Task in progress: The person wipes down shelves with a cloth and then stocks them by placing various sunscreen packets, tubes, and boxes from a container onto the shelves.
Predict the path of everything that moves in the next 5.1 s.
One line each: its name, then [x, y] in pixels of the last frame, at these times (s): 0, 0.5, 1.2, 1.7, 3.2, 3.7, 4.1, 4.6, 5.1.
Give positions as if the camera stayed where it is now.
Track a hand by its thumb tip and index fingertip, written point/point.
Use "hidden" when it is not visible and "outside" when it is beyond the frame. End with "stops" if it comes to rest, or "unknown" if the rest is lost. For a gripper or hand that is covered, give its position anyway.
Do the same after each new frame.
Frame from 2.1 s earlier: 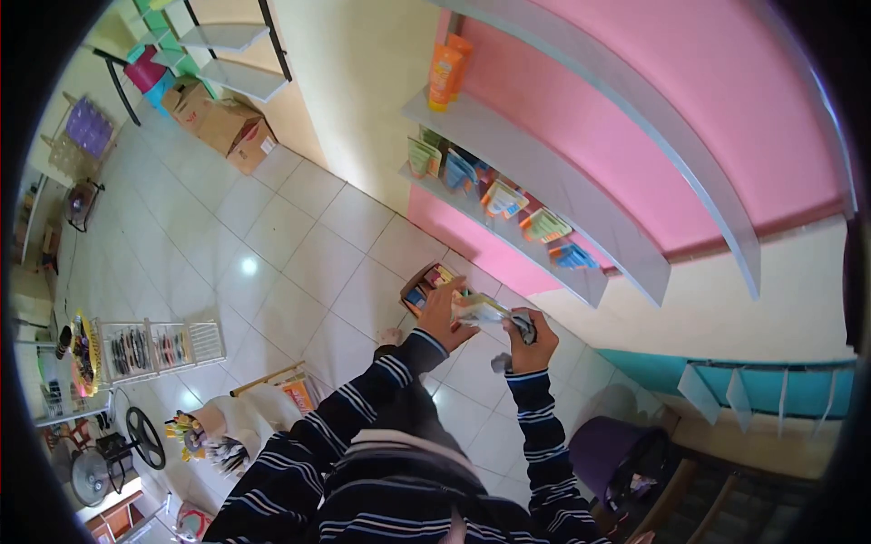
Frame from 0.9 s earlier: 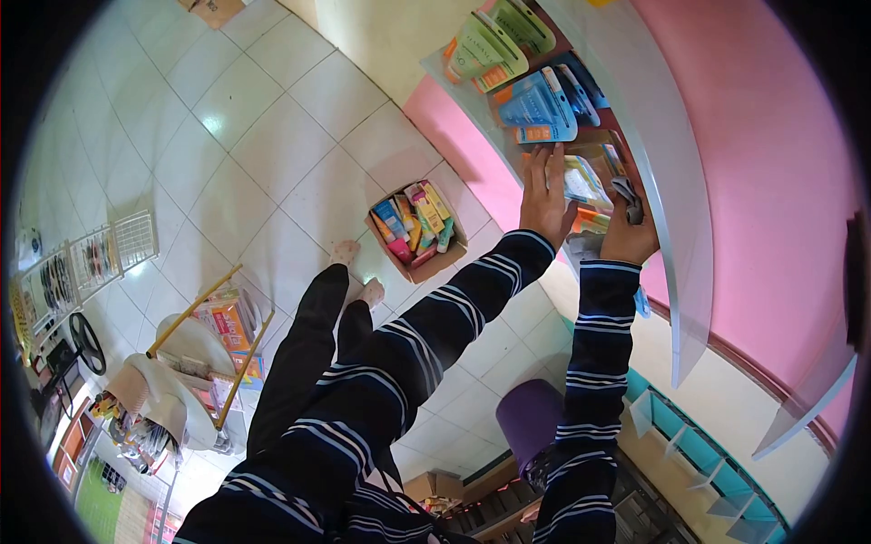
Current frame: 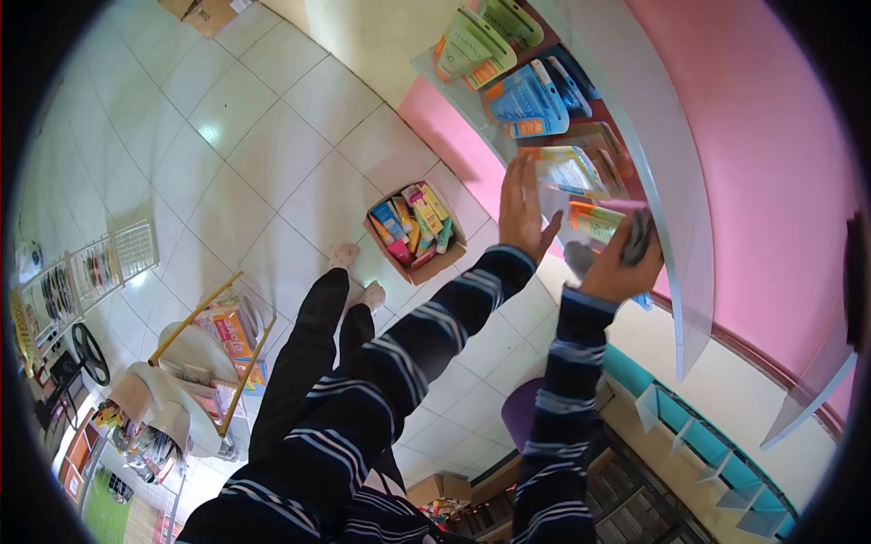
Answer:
gray cloth: [633, 239] [555, 123] [607, 380] [633, 339] [520, 175] [564, 97] [560, 101] [572, 97] [563, 159]
dark navy sunscreen packet: [569, 87] [550, 93] [593, 340] [616, 300] [635, 267] stops
light blue sunscreen packets: [527, 101] [527, 101] [527, 101] [527, 101] [531, 85] [512, 104] [509, 104] [521, 111] [530, 110]
left hand: [554, 213]/[528, 159] [412, 276]/[377, 237] [628, 312]/[657, 309] [720, 210]/[723, 210] [401, 250]/[403, 202] [357, 240]/[350, 198] [460, 177]/[447, 120] [513, 136]/[497, 92] [517, 133]/[503, 91]
right hand: [618, 217]/[637, 217] [547, 129]/[568, 109] [603, 376]/[620, 366] [633, 335]/[648, 329] [558, 103]/[581, 70] [559, 91]/[576, 77] [552, 96]/[568, 85] [561, 86]/[585, 70] [580, 78]/[595, 78]

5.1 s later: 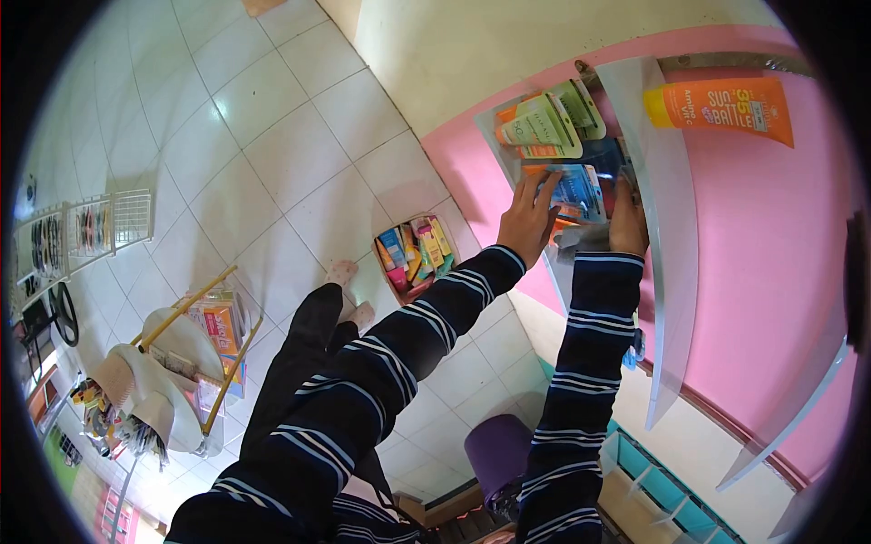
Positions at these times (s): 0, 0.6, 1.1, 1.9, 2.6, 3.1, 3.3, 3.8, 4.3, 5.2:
gray cloth: [588, 238] [589, 239] [586, 244] [624, 411] [380, 311] [367, 297] [347, 320] [348, 324] [351, 326] [688, 326]
yellow and white sunscreen packet: hidden hidden hidden hidden [410, 238] [437, 252] [561, 300] [593, 261] stops
left hand: [557, 209]/[557, 172] [556, 207]/[559, 171] [559, 209]/[554, 170] [522, 230]/[499, 193] [384, 315]/[384, 306] [374, 297]/[372, 292] [352, 325]/[350, 318] [352, 329]/[349, 323] [354, 332]/[352, 322] [462, 374]/[468, 340]
right hand: [621, 174]/[630, 172] [628, 175]/[623, 172] [625, 180]/[624, 178] [699, 435]/[703, 398] [423, 267]/[421, 264] [444, 263]/[443, 262] [564, 325]/[571, 317] [605, 282]/[603, 275] [580, 303]/[587, 298] [678, 366]/[686, 354]

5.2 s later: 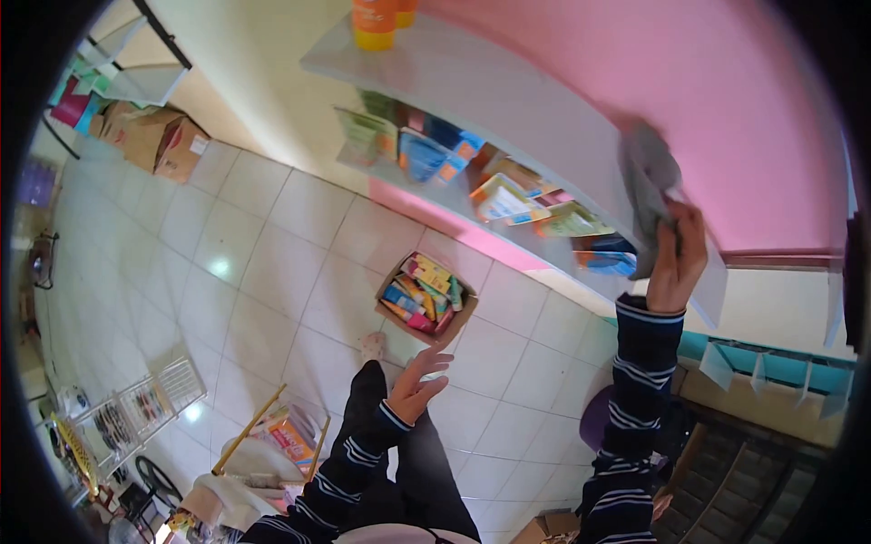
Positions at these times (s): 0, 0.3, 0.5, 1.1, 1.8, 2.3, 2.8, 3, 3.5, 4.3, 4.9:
gray cloth: [648, 184] [516, 370] [405, 389] [404, 366] [396, 372] [405, 391] [381, 468] [357, 467] [308, 457] [242, 232] [278, 331]
teal sunscreen tube: [456, 292] [456, 292] [456, 292] [454, 289] [386, 348] [388, 371] [354, 447] [314, 445] [249, 409] [508, 59] [232, 252]
teal sunscreen tube: hidden hidden [431, 300] [431, 300] [431, 300] [452, 326] [591, 327] [574, 81] [499, 14] outside outside
left hand: [445, 381]/[443, 346] [413, 391]/[410, 346] [402, 384]/[408, 376] [408, 353]/[407, 349] [393, 347]/[394, 353] [401, 371]/[398, 373] [382, 444]/[374, 432] [354, 445]/[346, 432] [280, 407]/[279, 397] [274, 193]/[261, 134] [280, 253]/[298, 251]
right hand: [671, 236]/[672, 216] [550, 386]/[539, 369] [420, 385]/[415, 371] [445, 304]/[454, 300] [432, 301]/[438, 292] [443, 347]/[449, 334] [551, 329]/[560, 306] [528, 104]/[563, 81] [472, 46]/[497, 29] [470, 106]/[513, 62] [406, 200]/[424, 99]

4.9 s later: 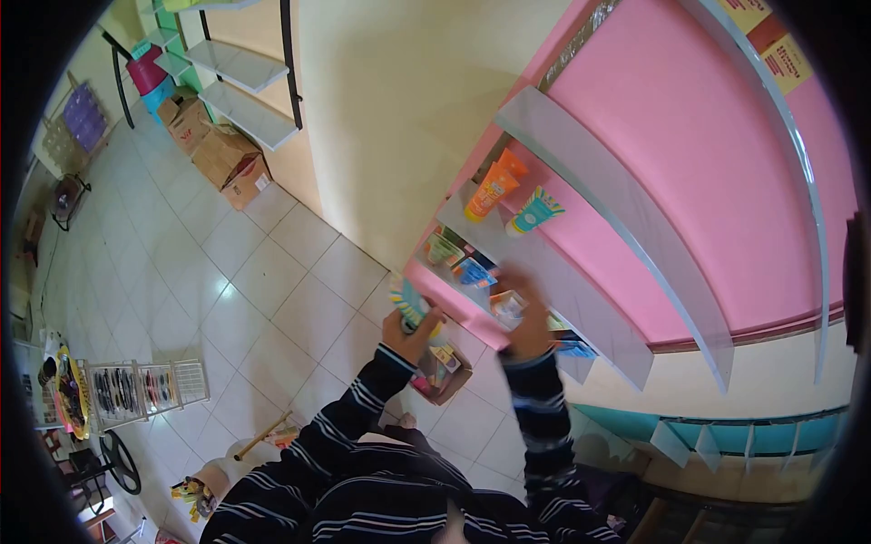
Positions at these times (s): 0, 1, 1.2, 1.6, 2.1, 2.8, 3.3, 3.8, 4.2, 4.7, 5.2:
gray cloth: [419, 343] [408, 362] [412, 367] [413, 367] [419, 373] [408, 352] [398, 357] [393, 396] [401, 442] [409, 416] [401, 421]
teal sunscreen tube: [411, 305] [400, 319] [405, 321] [403, 322] [413, 322] [529, 241] [532, 230] stops
pink tube: [420, 384] [420, 384] [420, 384] [420, 384] [420, 384] [420, 384] [420, 384] [420, 384] [420, 384] [419, 383] [449, 411]
left hand: [435, 311]/[434, 311] [425, 328]/[424, 326] [428, 329]/[426, 327] [428, 332]/[426, 331] [436, 334]/[435, 330] [411, 306]/[423, 309] [401, 314]/[412, 315] [398, 356]/[404, 358] [409, 415]/[402, 428] [412, 397]/[406, 405] [382, 400]/[372, 392]
right hand: [488, 303]/[502, 272] [524, 239]/[537, 228] [522, 225]/[536, 216] [526, 230]/[538, 220] [527, 236]/[542, 221] [527, 246]/[539, 235] [525, 241]/[538, 229] [531, 285]/[550, 270] [445, 410]/[449, 407] [421, 383]/[422, 376] [454, 405]/[458, 397]

